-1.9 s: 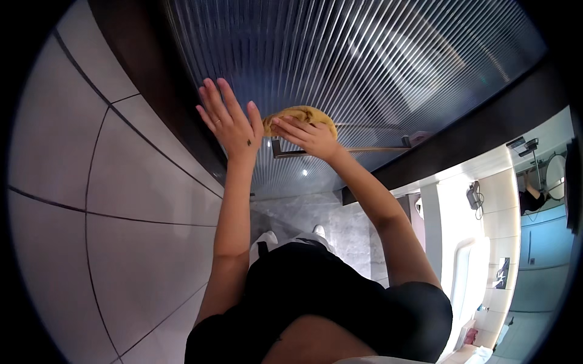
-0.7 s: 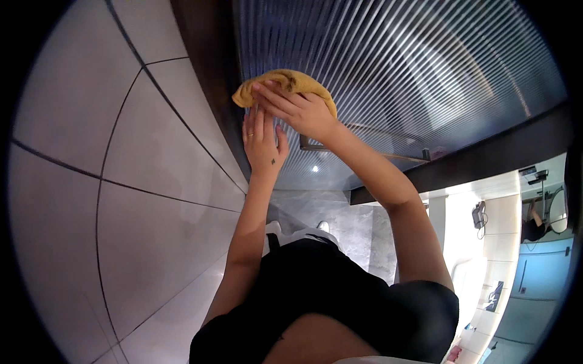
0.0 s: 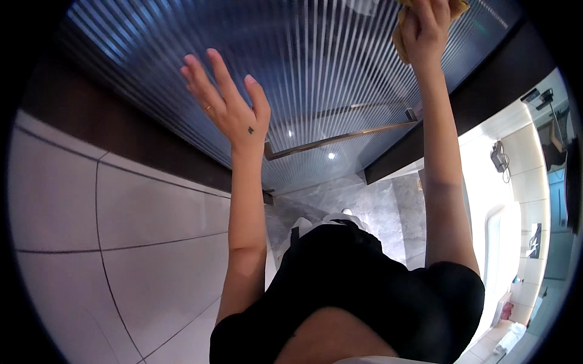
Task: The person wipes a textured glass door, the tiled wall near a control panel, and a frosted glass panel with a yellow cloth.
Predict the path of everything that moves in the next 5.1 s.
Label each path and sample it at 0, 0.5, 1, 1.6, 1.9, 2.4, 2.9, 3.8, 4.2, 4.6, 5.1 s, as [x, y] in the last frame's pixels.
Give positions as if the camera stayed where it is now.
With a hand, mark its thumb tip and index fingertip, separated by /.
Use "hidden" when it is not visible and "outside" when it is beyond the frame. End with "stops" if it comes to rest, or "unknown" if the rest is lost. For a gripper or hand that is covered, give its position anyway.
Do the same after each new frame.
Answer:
yellow cloth: [424, 20] [379, 86] [416, 72] [438, 89] [429, 96] [434, 107] [493, 154] [477, 120] [466, 129] [521, 103] [523, 100]
left hand: [249, 79]/[212, 55] [253, 74]/[207, 60] [254, 74]/[207, 62] [249, 61]/[198, 67] [285, 68]/[229, 69] [394, 91]/[384, 65] [485, 134]/[494, 114] [474, 116]/[480, 101] stops
right hand: outside [364, 95]/[361, 87] [411, 82]/[403, 73] [437, 88]/[447, 78] [433, 95]/[440, 86] [439, 98]/[439, 88] [497, 150]/[502, 140] [467, 123]/[472, 119] [461, 136]/[461, 131] [516, 106]/[524, 96] [517, 106]/[524, 93]

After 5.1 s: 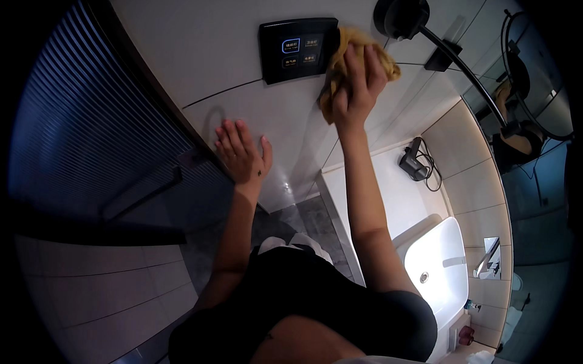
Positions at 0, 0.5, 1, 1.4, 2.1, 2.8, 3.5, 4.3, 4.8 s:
yellow cloth: [356, 66] [347, 25] [217, 82] [267, 143] [332, 119] [386, 107] [365, 110] [339, 117] [319, 136]
left hand: [263, 137]/[239, 120] [267, 140]/[248, 118] [250, 160]/[236, 140] [222, 194]/[223, 182] [265, 152]/[233, 130] [282, 144]/[226, 127] [263, 141]/[222, 132] [262, 138]/[225, 129] [256, 143]/[224, 134]
right hand: [351, 84]/[345, 49] outside [213, 116]/[178, 88] [255, 161]/[241, 150] [320, 126]/[316, 110] [388, 99]/[404, 90] [344, 120]/[349, 106] [322, 124]/[335, 106] [304, 147]/[301, 139]

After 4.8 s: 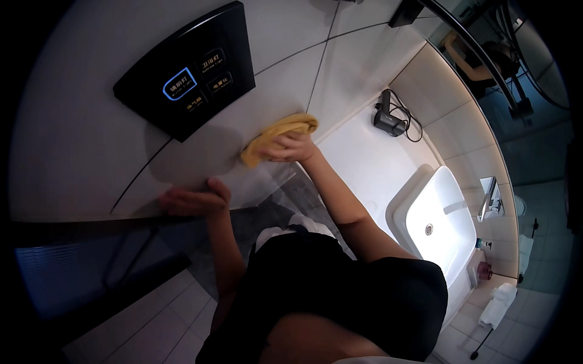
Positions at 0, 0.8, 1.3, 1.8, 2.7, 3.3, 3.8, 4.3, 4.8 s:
yellow cloth: [278, 136] [284, 134] [269, 150] [331, 110] [234, 146] [324, 97] [318, 100] [270, 122] [350, 82]
left hand: [211, 178]/[172, 190] [213, 177]/[177, 181] [216, 184]/[190, 188] [221, 183]/[194, 184] [200, 179]/[167, 167] [213, 161]/[170, 158] [209, 159]/[168, 157] [245, 159]/[231, 136] [244, 149]/[237, 129]
right hand: [266, 153]/[259, 148] [275, 136]/[296, 116] [259, 162]/[260, 146] [338, 105]/[350, 96] [221, 167]/[205, 156] [325, 96]/[340, 75] [324, 93]/[344, 74] [252, 149]/[245, 134] [351, 76]/[372, 62]

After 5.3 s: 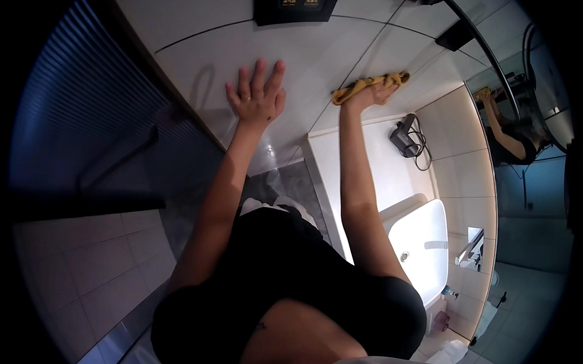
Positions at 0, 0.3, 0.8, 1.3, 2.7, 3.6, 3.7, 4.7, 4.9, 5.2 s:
yellow cloth: [369, 86] [316, 78] [280, 87] [288, 109] [249, 81] [220, 68] [222, 74] [214, 62] [227, 87] [249, 109]
left hand: [276, 85]/[282, 63] [270, 93]/[277, 69] [238, 89]/[241, 57] [253, 118]/[259, 97] [227, 60]/[233, 53] [282, 70]/[234, 31] [281, 77]/[239, 39] [272, 78]/[238, 24] [275, 99]/[255, 61] [282, 118]/[281, 95]
right hand: [382, 81]/[397, 84] [298, 90]/[309, 69] [246, 107]/[241, 97] [280, 127]/[263, 123] [246, 90]/[253, 77] [337, 107]/[346, 98] [334, 104]/[346, 92] [291, 76]/[320, 48] stops

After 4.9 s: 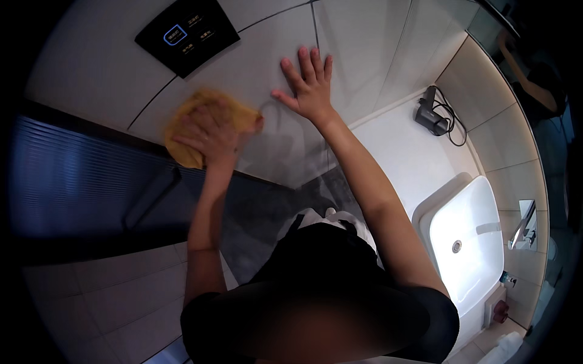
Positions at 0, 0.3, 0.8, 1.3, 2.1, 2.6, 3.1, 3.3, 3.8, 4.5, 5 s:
yellow cloth: [210, 126] [249, 134] [260, 92] [291, 73] [319, 31] [361, 38] [371, 44] [339, 61] [304, 87] [263, 89] [245, 104]
left hand: [264, 119]/[219, 97] [287, 132]/[271, 112] [300, 106]/[295, 71] [329, 86]/[327, 50] [351, 65]/[373, 21] [368, 67]/[400, 37] [380, 64]/[405, 43] [348, 86]/[376, 60] [321, 94]/[348, 81] [281, 114]/[305, 85] [275, 111]/[279, 85]
right hand: [271, 93]/[280, 59] [272, 91]/[281, 60] [313, 65]/[315, 37] [330, 55]/[333, 32] [431, 76]/[444, 55] [421, 93]/[417, 80] [434, 131]/[428, 120] [430, 135]/[422, 125] [391, 121]/[380, 115] [367, 146]/[357, 139] unknown

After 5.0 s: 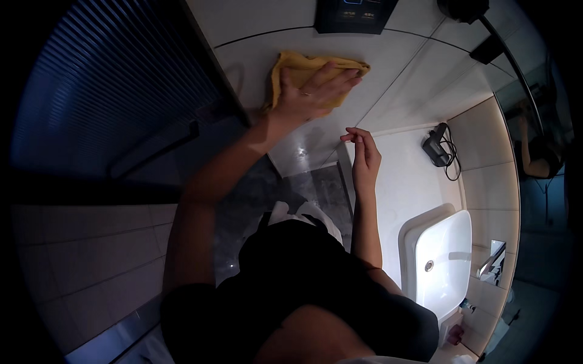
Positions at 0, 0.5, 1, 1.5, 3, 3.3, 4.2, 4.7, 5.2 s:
yellow cloth: [312, 80] [339, 84] [331, 160] [253, 185] [188, 148] [166, 159] [143, 172] [187, 149] [135, 176]
left hand: [333, 98]/[359, 79] [359, 104]/[378, 83] [308, 136]/[342, 118] [216, 168]/[239, 150] [147, 188]/[136, 166] [141, 192]/[130, 168] [120, 194]/[114, 177] [126, 192]/[120, 177] [140, 232]/[125, 220]

